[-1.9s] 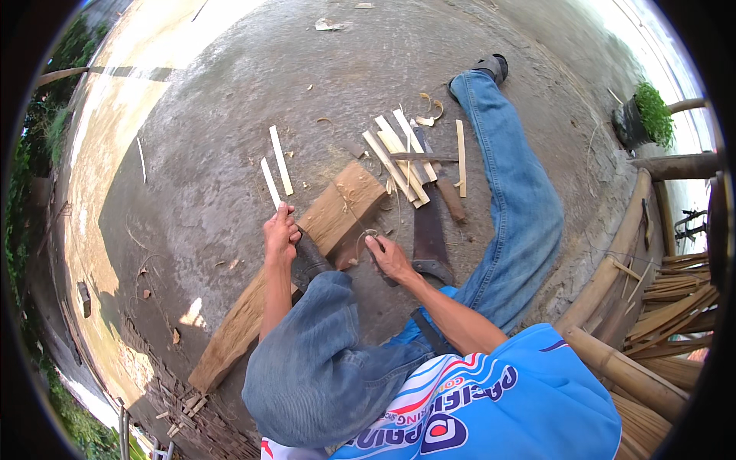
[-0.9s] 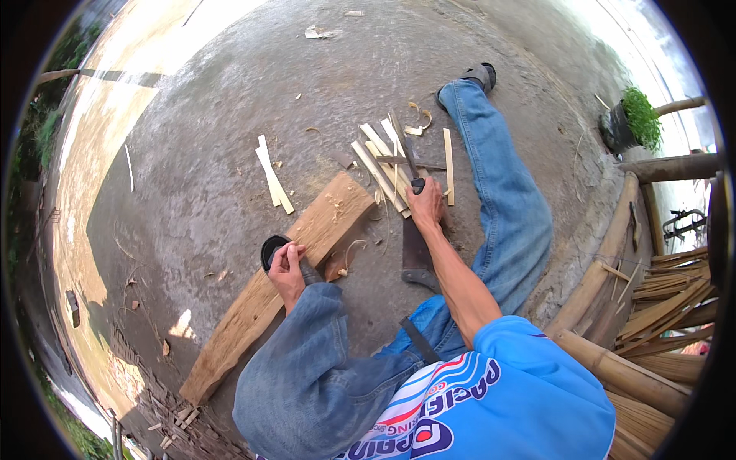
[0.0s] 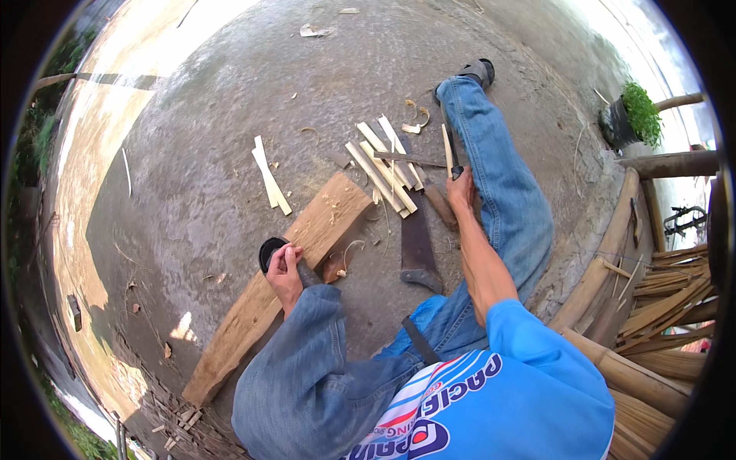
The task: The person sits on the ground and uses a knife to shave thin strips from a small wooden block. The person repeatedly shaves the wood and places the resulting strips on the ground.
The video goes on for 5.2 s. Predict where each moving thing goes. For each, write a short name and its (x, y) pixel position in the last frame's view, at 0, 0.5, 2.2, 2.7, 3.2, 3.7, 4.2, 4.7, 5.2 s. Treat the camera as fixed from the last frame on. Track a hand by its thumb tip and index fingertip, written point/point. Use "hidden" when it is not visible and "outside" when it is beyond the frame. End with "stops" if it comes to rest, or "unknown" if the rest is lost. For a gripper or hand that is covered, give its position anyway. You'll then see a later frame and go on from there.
black-handled knife: (452, 149) (347, 189) (314, 264) (318, 257) (334, 247) (335, 249) (317, 180) (292, 198) (288, 257)
tan flat wooden strip: (449, 159) (308, 238) (278, 256) (280, 250) (276, 254) (269, 255) (306, 233) (290, 236) (273, 239)
left hand: (288, 250)/(291, 246) (281, 206)/(291, 202) (264, 262)/(259, 249) (263, 256)/(259, 245) (263, 256)/(259, 245) (251, 257)/(249, 244) (276, 254)/(275, 245) (262, 218)/(262, 214) (250, 240)/(266, 250)
right hand: (445, 176)/(461, 169) (349, 234)/(353, 220) (330, 276)/(338, 278) (333, 274)/(341, 272) (339, 268)/(350, 269) (340, 266)/(350, 270) (307, 220)/(315, 212) (306, 233)/(318, 211) (311, 280)/(326, 280)

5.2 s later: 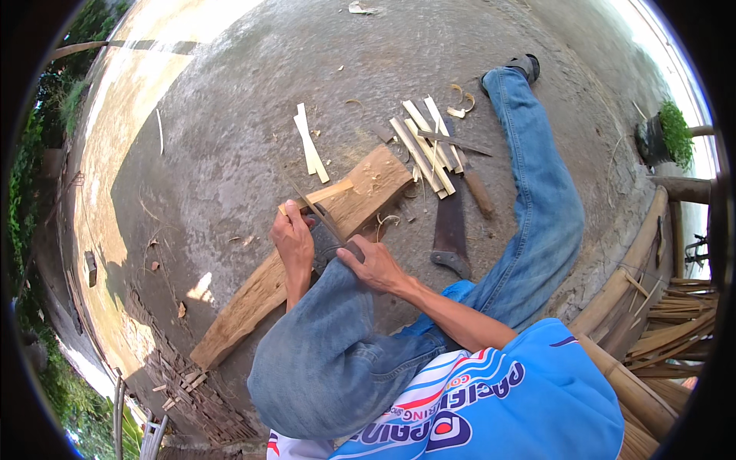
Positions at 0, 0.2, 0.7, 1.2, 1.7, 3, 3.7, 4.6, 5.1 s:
black-handled knife: (324, 222) (348, 221) (351, 216) (361, 215) (364, 217) (373, 222) (368, 222) (379, 214) (361, 201)
tan flat wooden strip: (317, 197) (318, 198) (315, 197) (313, 195) (314, 196) (316, 198) (315, 206) (322, 185) (330, 180)
left hand: (289, 200)/(303, 212) (285, 202)/(302, 215) (282, 202)/(300, 214) (282, 198)/(300, 209) (285, 199)/(302, 210) (282, 195)/(303, 209) (286, 205)/(306, 207) (314, 182)/(318, 183) (328, 201)/(335, 205)
right hand: (345, 247)/(359, 251) (353, 240)/(366, 249) (357, 243)/(369, 246) (366, 241)/(379, 241) (369, 239)/(382, 241) (371, 232)/(378, 245) (371, 239)/(382, 243) (380, 236)/(389, 242) (375, 228)/(385, 221)

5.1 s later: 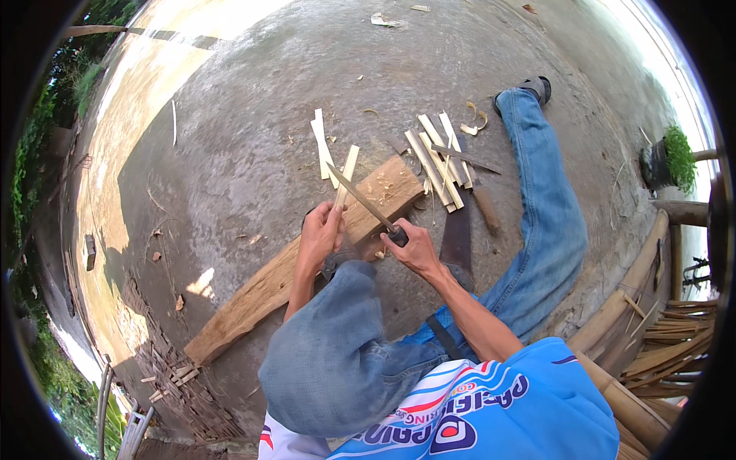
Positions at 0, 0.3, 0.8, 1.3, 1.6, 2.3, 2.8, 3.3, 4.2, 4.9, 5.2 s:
black-handled knife: (371, 209) (424, 187) (365, 235) (373, 221) (393, 209) (378, 218) (406, 209) (397, 194) (379, 230) (384, 224) (389, 221)
tan flat wooden strip: (344, 186) (365, 195) (353, 212) (346, 215) (346, 217) (337, 213) (317, 204) (332, 202) (329, 201) (330, 200) (301, 166)
left hand: (340, 206)/(347, 210) (345, 226)/(354, 228) (332, 231)/(335, 235) (332, 231)/(334, 238) (333, 232)/(335, 237) (330, 230)/(340, 232) (330, 215)/(328, 204) (306, 187)/(307, 181) (315, 199)/(313, 195) (306, 196)/(310, 201) (273, 177)/(280, 178)
right hand: (384, 236)/(394, 231) (414, 203)/(424, 206) (389, 260)/(395, 249) (394, 245)/(404, 236) (404, 236)/(416, 229) (393, 244)/(404, 242) (393, 228)/(404, 230) (383, 222)/(391, 220) (375, 252)/(383, 258) (382, 244)/(391, 247) (388, 243)/(396, 248)

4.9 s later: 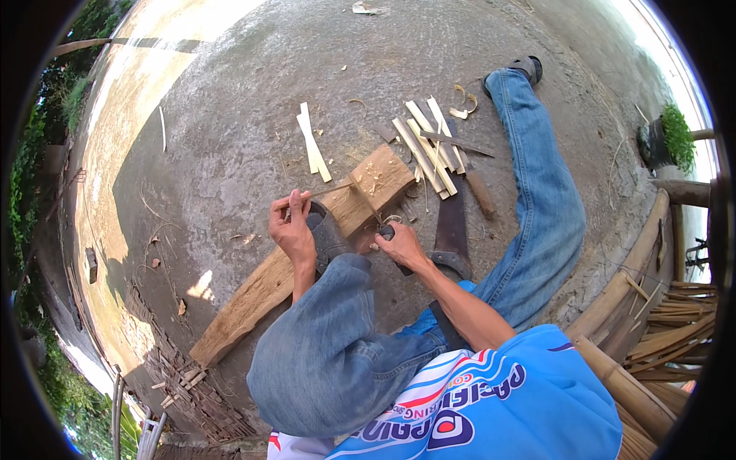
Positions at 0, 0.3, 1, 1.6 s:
black-handled knife: (376, 215) (381, 211) (394, 182) (401, 191)
tan flat wooden strip: (319, 195) (287, 164) (329, 205) (345, 224)
left hand: (294, 194)/(298, 198) (259, 177)/(267, 177) (283, 187)/(299, 194) (309, 185)/(321, 194)
right hand: (376, 236)/(385, 237) (381, 234)/(390, 239) (380, 210)/(383, 197) (376, 233)/(379, 241)

